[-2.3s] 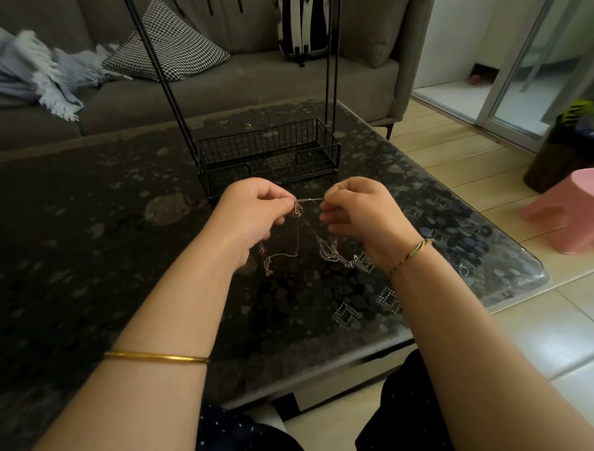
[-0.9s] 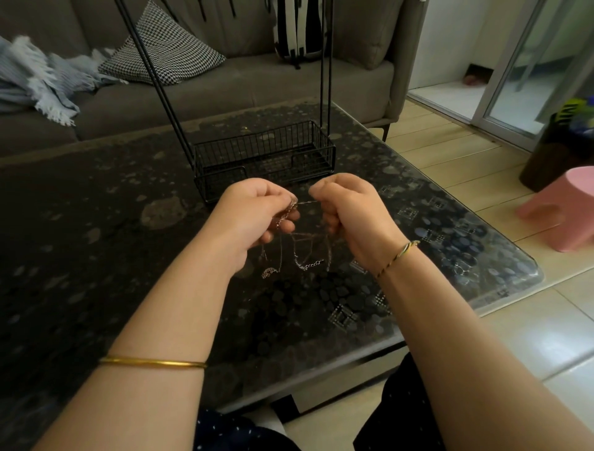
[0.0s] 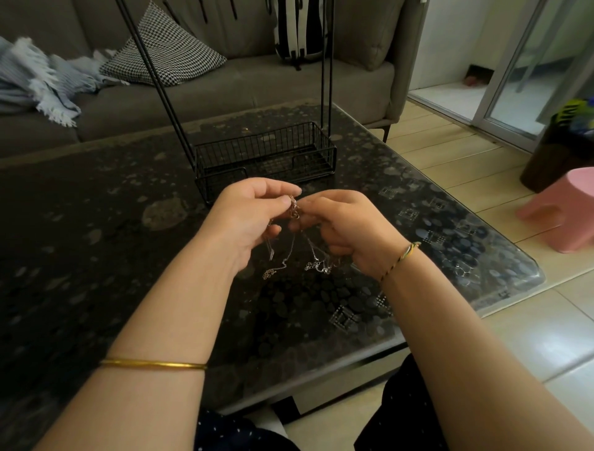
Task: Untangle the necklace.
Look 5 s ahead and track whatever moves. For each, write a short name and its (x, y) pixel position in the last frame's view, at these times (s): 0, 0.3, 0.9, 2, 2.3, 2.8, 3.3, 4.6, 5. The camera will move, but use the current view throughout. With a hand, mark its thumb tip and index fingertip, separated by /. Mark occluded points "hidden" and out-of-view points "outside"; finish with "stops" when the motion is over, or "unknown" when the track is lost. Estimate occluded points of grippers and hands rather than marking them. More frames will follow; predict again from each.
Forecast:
tangled thin chain necklace with pendants: (299, 234) (304, 236) (306, 238) (304, 241) (307, 237) (308, 240) (308, 232) (314, 224) (305, 238)
left hand: (287, 201)/(300, 190) (292, 206)/(298, 191) (294, 207)/(299, 205) (295, 198)/(292, 187) (300, 203)/(301, 195) (295, 225)/(307, 220) (282, 215)/(296, 208) (266, 217)/(285, 206) (271, 200)/(290, 200)
right hand: (300, 201)/(289, 210) (306, 202)/(306, 206) (312, 202)/(310, 204) (297, 198)/(294, 206) (310, 192)/(311, 198) (317, 188)/(316, 193) (323, 188)/(321, 191) (355, 182)/(347, 180) (322, 186)/(326, 188)

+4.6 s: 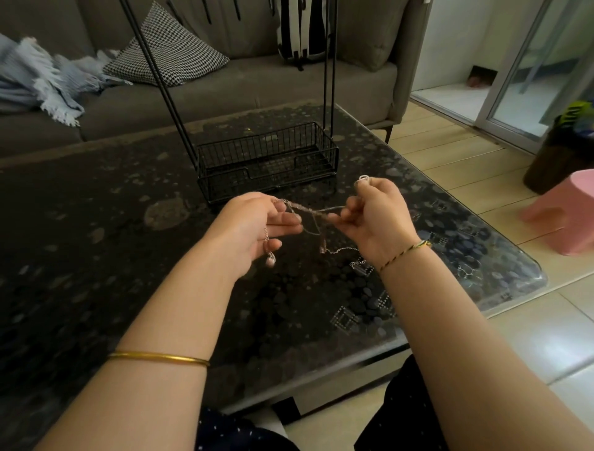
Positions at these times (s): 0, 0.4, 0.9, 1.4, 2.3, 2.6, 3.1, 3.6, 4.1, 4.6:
tangled thin chain necklace with pendants: (316, 225) (306, 238) (312, 238) (308, 246) (309, 224) (310, 225) (309, 232) (309, 229) (315, 247) (318, 246)
left hand: (268, 218)/(286, 207) (273, 200)/(292, 201) (283, 200)/(290, 205) (285, 197)/(285, 198) (276, 199)/(283, 215) (286, 210)/(287, 225) (285, 207)/(287, 200) (264, 204)/(284, 217) (271, 244)/(286, 238) (314, 233)/(313, 226)
right hand: (357, 183)/(349, 181) (324, 187)/(328, 189) (328, 193)/(321, 190) (296, 210)/(295, 214) (340, 187)/(332, 199) (342, 195)/(339, 200) (331, 199)/(325, 209) (330, 206)/(327, 202) (334, 199)/(317, 198) (313, 178)/(297, 185)

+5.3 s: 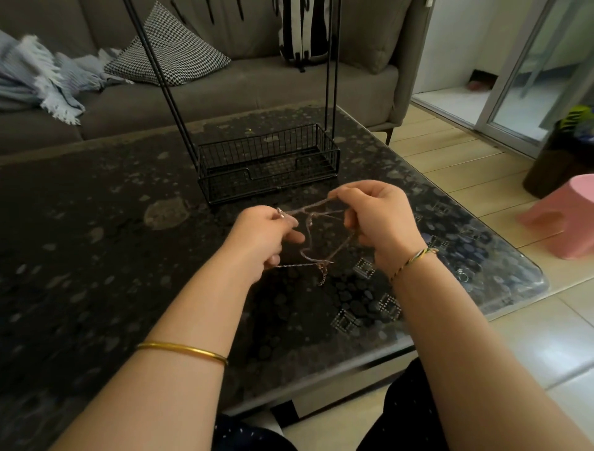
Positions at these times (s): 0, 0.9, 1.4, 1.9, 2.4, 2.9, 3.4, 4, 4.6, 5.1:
tangled thin chain necklace with pendants: (311, 242) (305, 250) (307, 253) (309, 258) stops
left hand: (291, 218)/(297, 222) (288, 190)/(296, 187) (284, 202)/(299, 205) (300, 215)/(309, 214) (293, 210)/(297, 201) (300, 207)/(307, 193) (303, 206)/(311, 201) (316, 201)/(319, 210) (303, 204)/(311, 204) (297, 201)/(305, 203)
right hand: (340, 187)/(327, 195) (316, 203)/(313, 204) (314, 199)/(311, 203) (315, 197)/(310, 204) (323, 198)/(319, 205) (306, 201)/(303, 213) (322, 189)/(314, 201) (316, 189)/(313, 199) (310, 215)/(304, 215) (306, 216)/(305, 223)

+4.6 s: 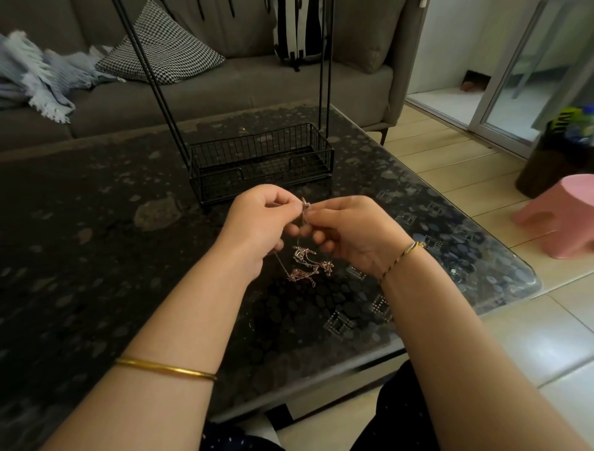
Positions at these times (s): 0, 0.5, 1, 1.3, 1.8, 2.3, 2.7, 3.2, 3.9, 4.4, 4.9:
right hand: (303, 216)/(296, 216) (299, 217)/(297, 223) (311, 211)/(309, 220) (312, 214)/(310, 221) (304, 200)/(310, 214) (311, 188)/(313, 197) (310, 188)/(311, 193) (310, 187)/(308, 192) (313, 184)/(312, 189) (312, 186)/(314, 191) (309, 188)/(308, 192)

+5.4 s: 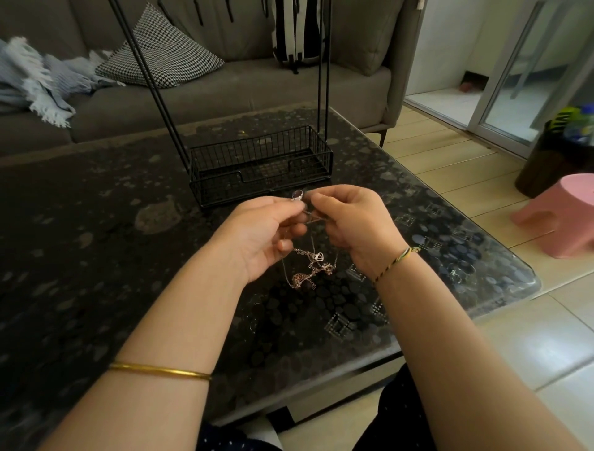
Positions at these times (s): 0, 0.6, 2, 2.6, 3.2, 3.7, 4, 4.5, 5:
tangled thin chain necklace with pendants: (314, 259) (312, 259) (311, 250) (301, 246) (297, 250) (317, 257) (324, 259) (313, 275) (306, 272)
left hand: (304, 206)/(307, 207) (293, 199)/(297, 200) (270, 209)/(290, 197) (246, 202)/(264, 190) (234, 211)/(254, 196) (257, 221)/(274, 218) (271, 251)/(280, 248) (251, 249)/(267, 262) (271, 212)/(287, 226)
right hand: (313, 195)/(302, 199) (306, 219)/(298, 223) (316, 211)/(311, 215) (334, 189)/(341, 220) (374, 186)/(366, 195) (416, 196)/(400, 206) (432, 215)/(412, 205) (413, 220)/(397, 216) (303, 245)/(295, 234)

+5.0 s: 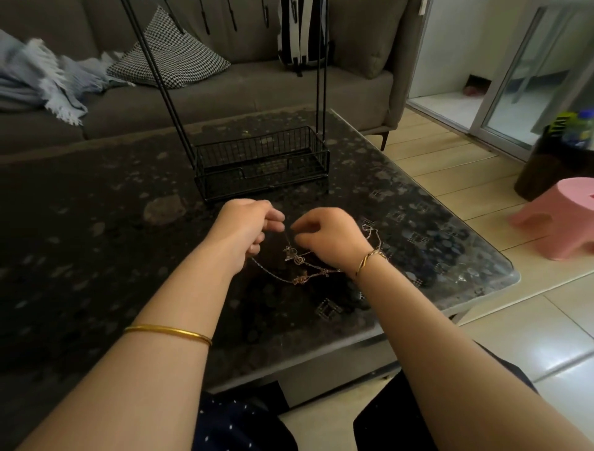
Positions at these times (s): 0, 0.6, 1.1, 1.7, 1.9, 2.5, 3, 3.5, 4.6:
tangled thin chain necklace with pendants: (299, 260) (310, 257) (317, 257) stops
left hand: (267, 205)/(282, 218) (275, 221)/(283, 225) (315, 231)/(317, 230) (307, 223)/(317, 226) (299, 216)/(307, 216) (297, 218)/(310, 216) (312, 211)/(318, 209) (304, 200)/(316, 202) (288, 200)/(303, 201)
right hand: (297, 236)/(289, 226) (305, 212)/(301, 216) (311, 208)/(304, 210) (319, 207)/(313, 206) (322, 213)/(313, 216) (320, 209)/(319, 216) (322, 205)/(322, 212) (322, 202)/(313, 211) (319, 249)/(314, 249)

